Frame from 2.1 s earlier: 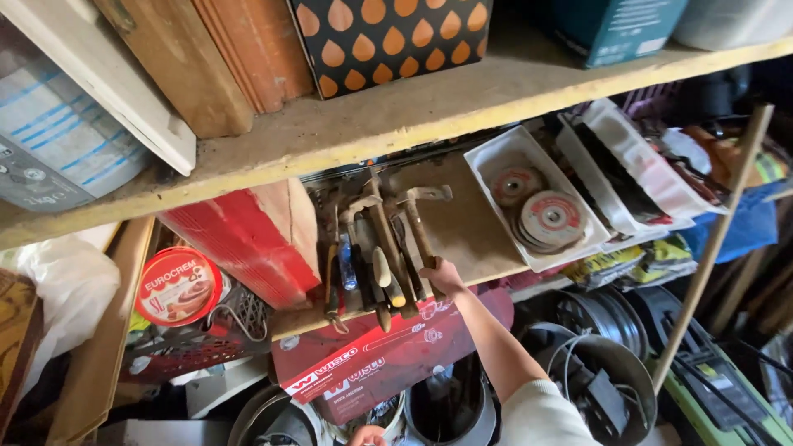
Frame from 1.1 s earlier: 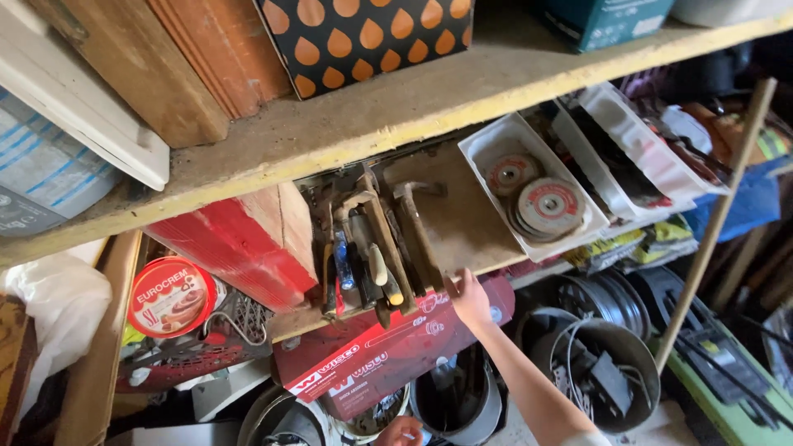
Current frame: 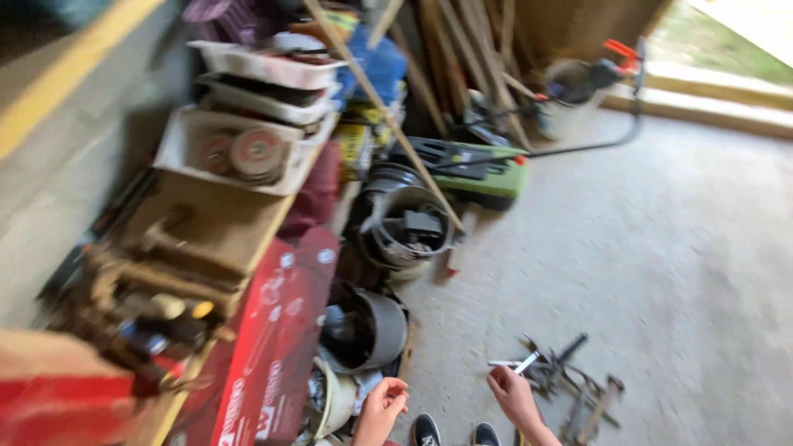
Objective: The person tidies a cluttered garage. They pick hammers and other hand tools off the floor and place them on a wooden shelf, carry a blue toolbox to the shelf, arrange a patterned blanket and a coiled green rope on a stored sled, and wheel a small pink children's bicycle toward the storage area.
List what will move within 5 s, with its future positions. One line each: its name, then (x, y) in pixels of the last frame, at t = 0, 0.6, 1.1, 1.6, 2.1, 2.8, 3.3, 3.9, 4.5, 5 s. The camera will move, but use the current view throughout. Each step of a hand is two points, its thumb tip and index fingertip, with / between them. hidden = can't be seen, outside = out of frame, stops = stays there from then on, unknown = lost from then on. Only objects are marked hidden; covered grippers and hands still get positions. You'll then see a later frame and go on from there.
mason's hammer with dark rubber grip: (574, 415) (574, 415) (574, 415) (574, 415) (574, 415) (574, 415) (586, 405) (598, 397) (591, 383) (530, 360)
left hand: (404, 396)/(406, 390) (527, 411)/(528, 412) (605, 429)/(606, 431) (608, 424)/(608, 425) (573, 418)/(575, 418) (545, 409)/(547, 409) (549, 410)/(551, 410) (562, 413)/(563, 411) (599, 424)/(594, 416) (557, 401)/(546, 390)
right hand: (490, 379)/(493, 383) (574, 445)/outside outside outside outside (560, 437)/(574, 435) (575, 429)/(585, 437) (578, 414)/(581, 421) (593, 422)/(576, 427) (542, 405)/(548, 420)

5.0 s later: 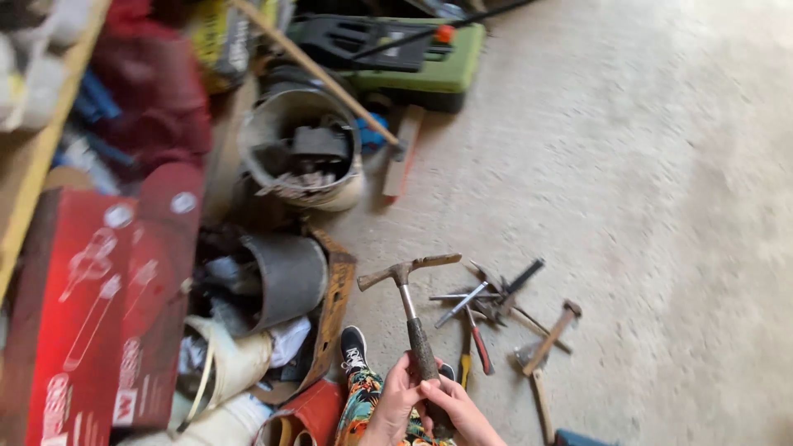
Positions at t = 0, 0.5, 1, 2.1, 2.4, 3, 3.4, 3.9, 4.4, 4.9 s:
mason's hammer with dark rubber grip: (414, 325) (300, 304) (144, 280) outside outside outside outside outside outside outside
left hand: (438, 379)/(432, 360) (320, 339)/(311, 325) (159, 313)/(161, 291) (107, 339)/(131, 328) (108, 338)/(130, 328) (129, 336)/(147, 325) (136, 331)/(154, 321) (131, 336)/(144, 328) (124, 336)/(141, 325) (27, 298)/(1, 279)
right hand: (420, 384)/(428, 400) (326, 374)/(338, 370) (190, 345)/(191, 332) outside outside outside outside outside outside outside

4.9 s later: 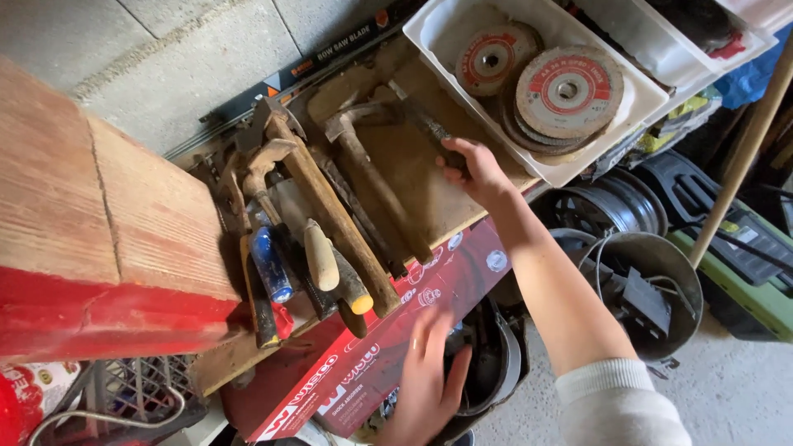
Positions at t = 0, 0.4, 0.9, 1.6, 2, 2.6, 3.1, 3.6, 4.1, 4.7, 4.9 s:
mason's hammer with dark rubber grip: (419, 118) (416, 117) (425, 128) (436, 139) stops
left hand: (462, 347)/(456, 314) (443, 263)/(436, 234) (427, 255)/(424, 229) (465, 271)/(471, 256) (564, 387)/(577, 375) outside outside outside outside outside outside
right hand: (444, 143)/(449, 149) (436, 153)/(446, 130) (444, 160)/(454, 146) (489, 215)/(490, 191) (599, 368)/(600, 357) outside outside outside outside outside outside

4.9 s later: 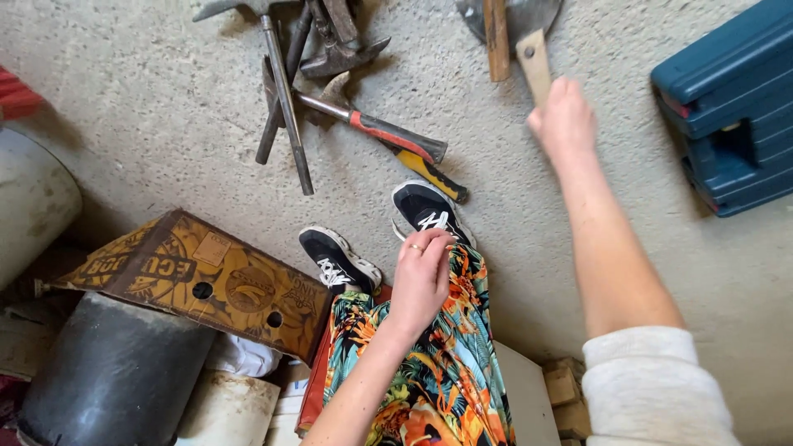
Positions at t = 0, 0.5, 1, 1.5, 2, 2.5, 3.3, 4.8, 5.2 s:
wide scraper with pale wooden handle: (538, 74) (540, 202) (321, 342) outside outside outside outside outside hidden
left hand: (445, 250)/(453, 241) (445, 315)/(452, 302) outside/(373, 410) outside outside outside outside outside outside
right hand: (540, 111)/(557, 97) (521, 221)/(541, 222) (334, 352)/(364, 351) outside outside outside outside outside outside

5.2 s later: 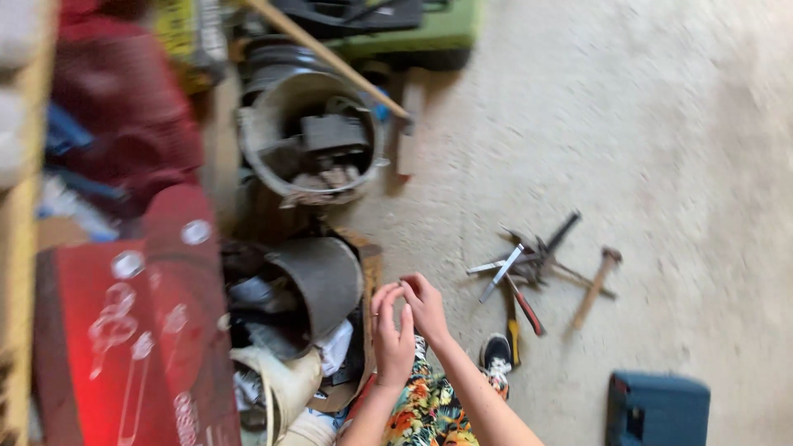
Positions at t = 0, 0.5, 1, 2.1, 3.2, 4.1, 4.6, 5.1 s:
rusty claw hammer with wooden handle: (592, 291) (592, 291) (592, 291) (604, 288) (502, 263) (117, 371) outside outside
left hand: (403, 307)/(403, 290) (502, 332)/(507, 326) (539, 338)/(546, 334) (540, 346)/(545, 344) (522, 351)/(514, 328) (225, 407)/(220, 373) outside outside
right hand: (402, 283)/(399, 284) (496, 347)/(493, 343) (555, 347)/(563, 342) (582, 309)/(582, 317) (511, 344)/(506, 360) (343, 346)/(341, 370) (293, 353)/(300, 374) (284, 343)/(293, 362)

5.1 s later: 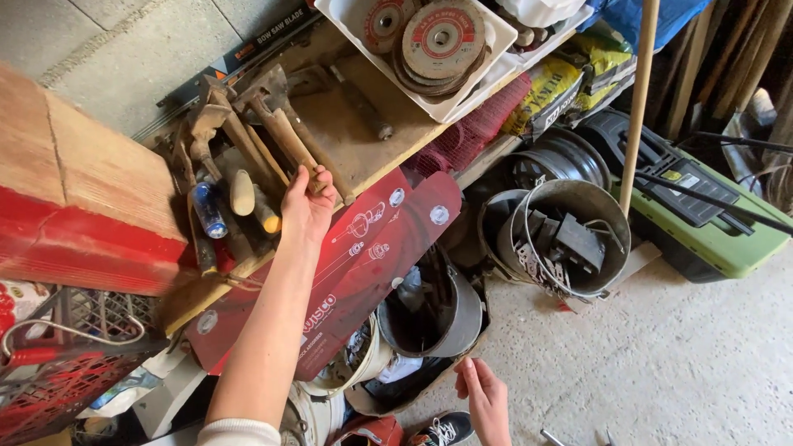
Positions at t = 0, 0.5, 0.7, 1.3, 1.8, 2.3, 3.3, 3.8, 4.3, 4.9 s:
left hand: (304, 166)/(313, 167) (320, 212)/(325, 203) (326, 223)/(335, 211) (442, 322)/(439, 308) outside outside outside outside outside outside
right hand: (468, 360)/(454, 376) (467, 363)/(455, 382) (469, 369)/(458, 387) (514, 409)/(499, 422) outside outside outside outside outside outside

